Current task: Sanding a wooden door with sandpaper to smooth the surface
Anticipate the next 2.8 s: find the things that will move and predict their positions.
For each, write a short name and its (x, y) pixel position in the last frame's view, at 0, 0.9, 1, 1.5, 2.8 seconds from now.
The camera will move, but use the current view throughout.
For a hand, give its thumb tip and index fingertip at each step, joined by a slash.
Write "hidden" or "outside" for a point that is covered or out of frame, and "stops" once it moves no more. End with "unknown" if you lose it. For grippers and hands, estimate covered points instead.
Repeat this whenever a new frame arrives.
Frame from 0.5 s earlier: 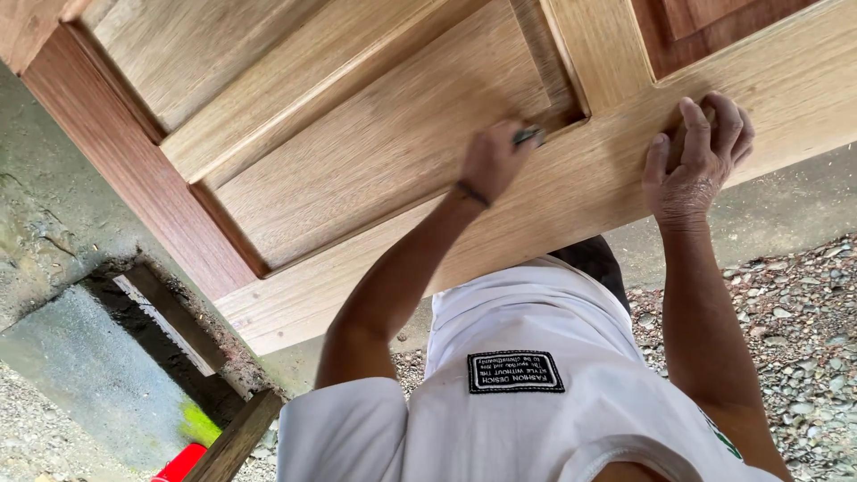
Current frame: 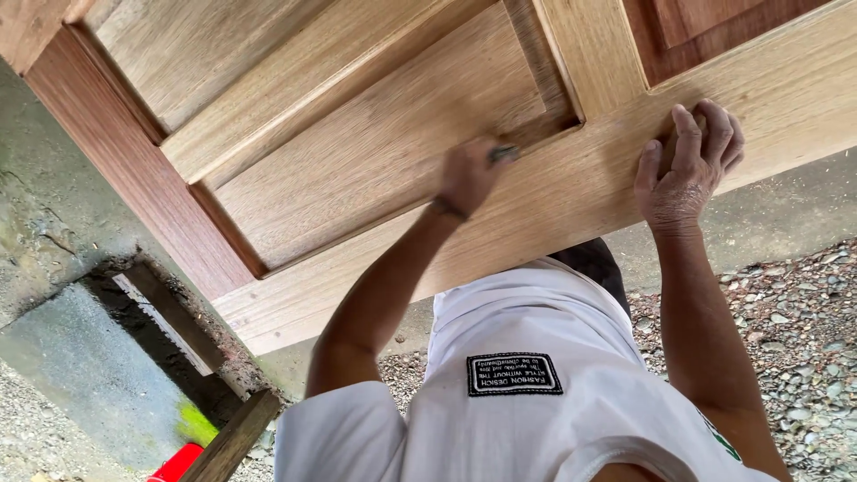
folded dark sandpaper: (501, 154) (528, 135) (568, 117) (529, 135) (341, 238)
left hand: (515, 153)/(505, 157) (541, 137)/(541, 133) (571, 124)/(565, 122) (530, 136)/(525, 141) (354, 229)/(353, 229)
right hand: (654, 142)/(673, 110) (644, 147)/(665, 115) stops

